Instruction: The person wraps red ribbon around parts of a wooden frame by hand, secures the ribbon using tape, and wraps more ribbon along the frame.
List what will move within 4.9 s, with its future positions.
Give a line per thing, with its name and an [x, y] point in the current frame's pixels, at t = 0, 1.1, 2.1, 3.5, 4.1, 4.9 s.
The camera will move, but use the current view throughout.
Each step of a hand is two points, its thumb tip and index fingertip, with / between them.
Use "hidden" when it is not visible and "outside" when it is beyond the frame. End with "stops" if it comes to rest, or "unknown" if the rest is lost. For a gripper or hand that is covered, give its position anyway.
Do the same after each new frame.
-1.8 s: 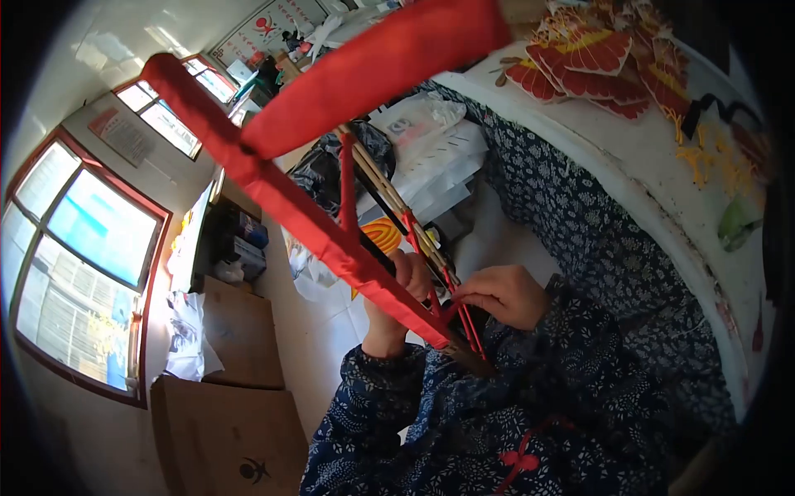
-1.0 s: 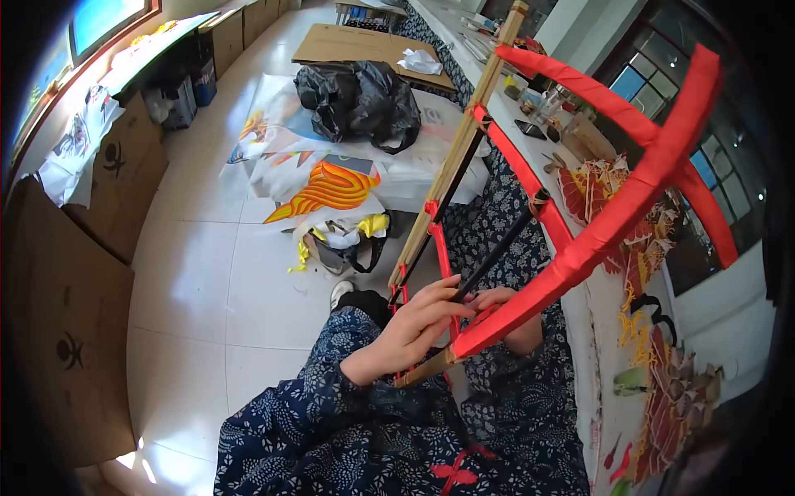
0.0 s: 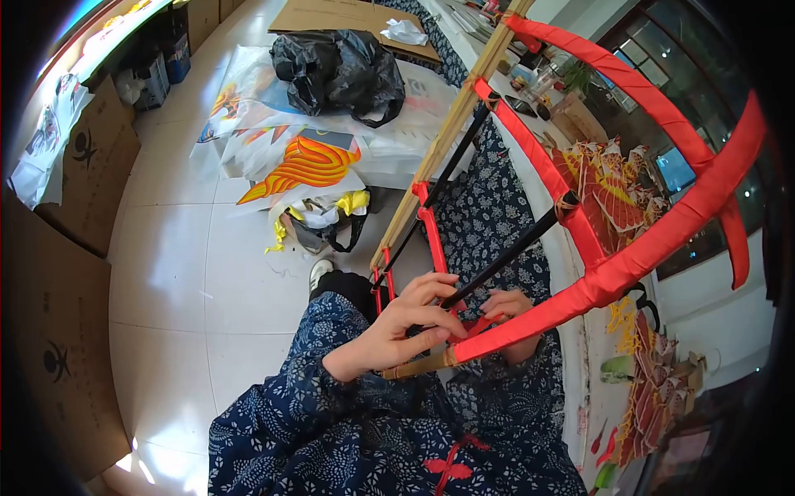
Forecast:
ladder-shaped wooden frame with red wrapping: [507, 229] [511, 211] [506, 206] [501, 224] [503, 208] [575, 275]
long red ribbon: [482, 325] [468, 404] hidden [485, 328] [481, 325] [494, 410]
left hand: [451, 335]/[458, 337] [450, 335]/[458, 331] [452, 332]/[461, 328] [463, 345]/[470, 334] [490, 290]/[490, 286] [492, 370]/[518, 350]
right hand: [494, 311]/[489, 311] [469, 339]/[478, 318] [460, 319]/[456, 313] [497, 320]/[498, 313] [497, 331]/[490, 323] [621, 336]/[609, 345]

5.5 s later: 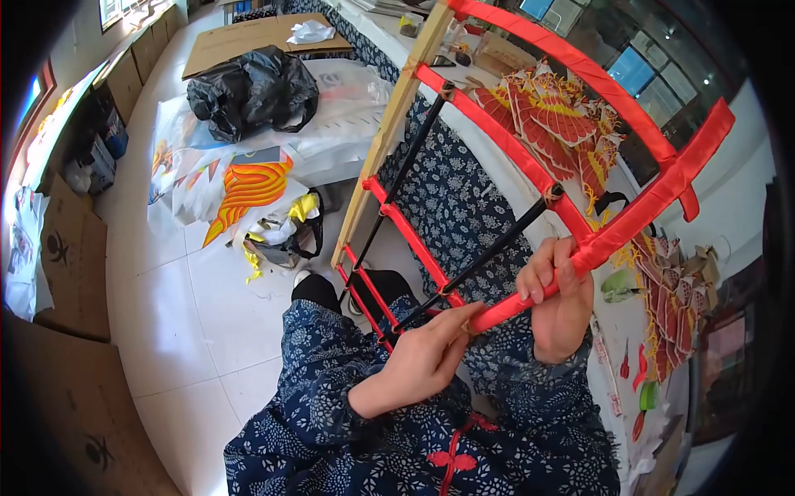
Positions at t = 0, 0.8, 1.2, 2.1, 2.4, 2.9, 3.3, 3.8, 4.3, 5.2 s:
ladder-shaped wooden frame with red wrapping: [472, 205] [560, 211] [443, 165] [410, 164] [416, 167] [399, 164] [389, 150] [380, 150] [378, 154] [383, 151]
long red ribbon: hidden hidden [431, 335] [400, 303] [413, 271] [428, 270] [402, 283] [469, 287] [358, 254] [342, 257]
left hand: [463, 339]/[481, 307] [493, 350]/[488, 325] [392, 301]/[392, 274] [370, 262]/[362, 247] [367, 274]/[358, 260] [343, 269]/[334, 250] [339, 258]/[328, 237] [336, 262]/[324, 241] [340, 268]/[325, 252] [350, 274]/[333, 254]
right hand: [572, 257]/[559, 275] [596, 315]/[571, 303] [421, 224]/[404, 178] [409, 299]/[394, 303] [412, 248]/[404, 261] [450, 247]/[439, 271] [400, 289]/[425, 240] [371, 281]/[375, 262] [375, 242]/[377, 239] [356, 256]/[363, 249]

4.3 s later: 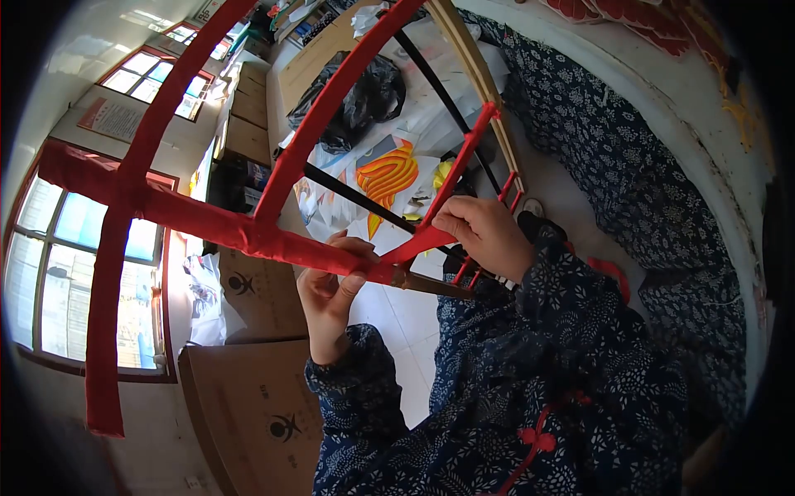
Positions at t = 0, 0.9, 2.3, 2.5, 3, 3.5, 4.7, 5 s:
ladder-shaped wooden frame with red wrapping: [379, 151] [381, 148] [361, 159] [366, 161] [349, 157] [366, 157] [493, 117] [486, 103]
long red ribbon: [422, 242] [399, 254] [512, 280] [509, 284] [505, 283] [502, 272] [487, 238] [501, 234]
left hand: [367, 277]/[368, 259] [372, 281]/[370, 260] [352, 274]/[353, 260] [352, 275]/[353, 261] [336, 262]/[335, 240] [338, 264]/[336, 240] [387, 133]/[387, 117] [386, 163]/[383, 155]
right hand: [437, 226]/[442, 220] [413, 248]/[422, 238] [404, 326]/[408, 316] [398, 330]/[404, 321] [384, 325]/[390, 319] [474, 163]/[482, 122] [599, 203]/[581, 203] [576, 197]/[563, 199]

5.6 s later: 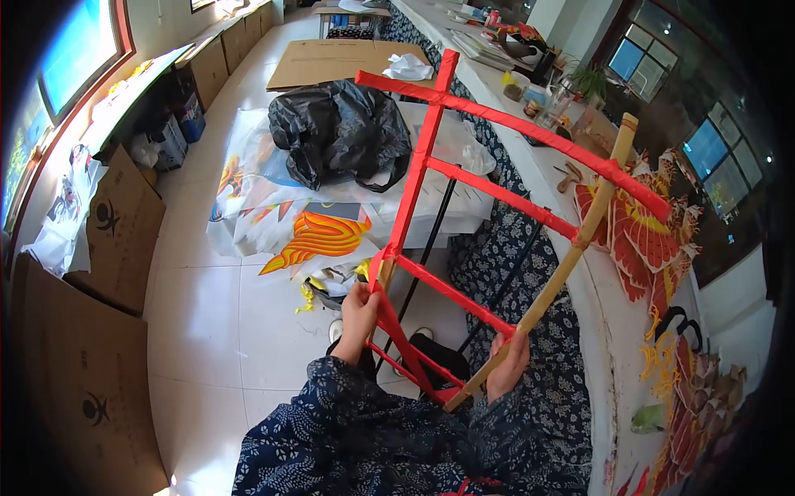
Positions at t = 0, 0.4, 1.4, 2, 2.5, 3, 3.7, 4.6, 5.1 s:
ladder-shaped wooden frame with red wrapping: [478, 246] [427, 198] [404, 227] [406, 218] stops
long red ribbon: [404, 347] [388, 345] [363, 362] [389, 359] [362, 359] stops
small roll of clear tape: hidden hidden hidden hidden hidden hidden [592, 72] [447, 194] [418, 229]
left hand: [379, 291]/[374, 291] [343, 254]/[344, 256] [341, 274]/[338, 279] [367, 290]/[365, 295] unknown
right hand: [522, 332]/[509, 332] [482, 248]/[472, 253] [441, 239]/[443, 245] [623, 88]/[620, 88] unknown

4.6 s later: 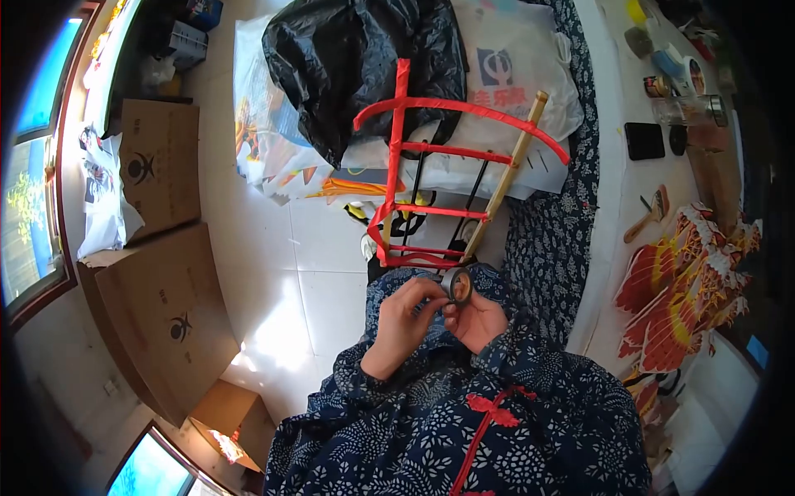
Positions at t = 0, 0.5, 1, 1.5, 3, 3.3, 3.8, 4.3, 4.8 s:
long red ribbon: [395, 259] [395, 259] [384, 227] [399, 234] [394, 219] [413, 260] [413, 257] [406, 252] [382, 232]
small roll of clear tape: [457, 286] [430, 281] [414, 220] [401, 209] [405, 210] [401, 205] [401, 203] [399, 200] [394, 235]
left hand: [439, 300]/[438, 291] [420, 277]/[417, 277] [384, 219]/[382, 218] [386, 207]/[381, 203] [383, 214]/[380, 215] [383, 201]/[379, 200] [385, 200]/[380, 197] [382, 199]/[378, 195] [366, 230]/[360, 226]
right hand: [475, 286]/[455, 285] [421, 294]/[424, 262] [404, 229]/[412, 215] [396, 208]/[399, 203] [399, 211]/[402, 203] [397, 206]/[401, 198] [394, 204]/[398, 197] [391, 205]/[396, 203] [384, 234]/[390, 228]

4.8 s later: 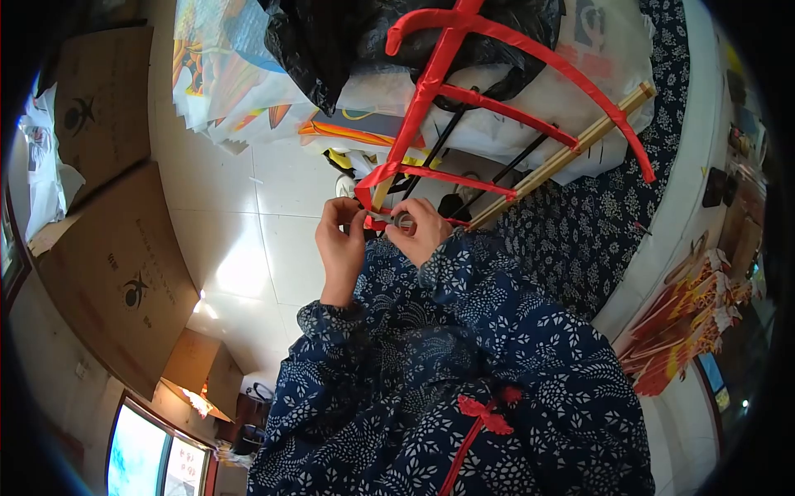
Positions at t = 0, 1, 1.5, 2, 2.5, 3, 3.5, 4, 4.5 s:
ladder-shaped wooden frame with red wrapping: [482, 146] [482, 146] [482, 146] [482, 146] [482, 146] [482, 146] [478, 176] [498, 318] [463, 429]
long red ribbon: [365, 198] [365, 198] [365, 198] [365, 198] [365, 198] [365, 198] [365, 198] [390, 349] [395, 419]
small roll of clear tape: [405, 222] [402, 210] [504, 294] [744, 251] hidden hidden hidden hidden hidden
left hand: [364, 211]/[356, 204] [378, 185]/[369, 176] [448, 274]/[442, 257] [475, 286]/[473, 281] [444, 284]/[437, 279] [407, 264]/[390, 241] [402, 174]/[392, 169] [391, 358]/[394, 339] [363, 456]/[365, 449]
right hand: [391, 221]/[399, 211] [396, 207]/[403, 195] [519, 290]/[511, 259] [755, 225]/[746, 223] [760, 183]/[752, 173] unknown

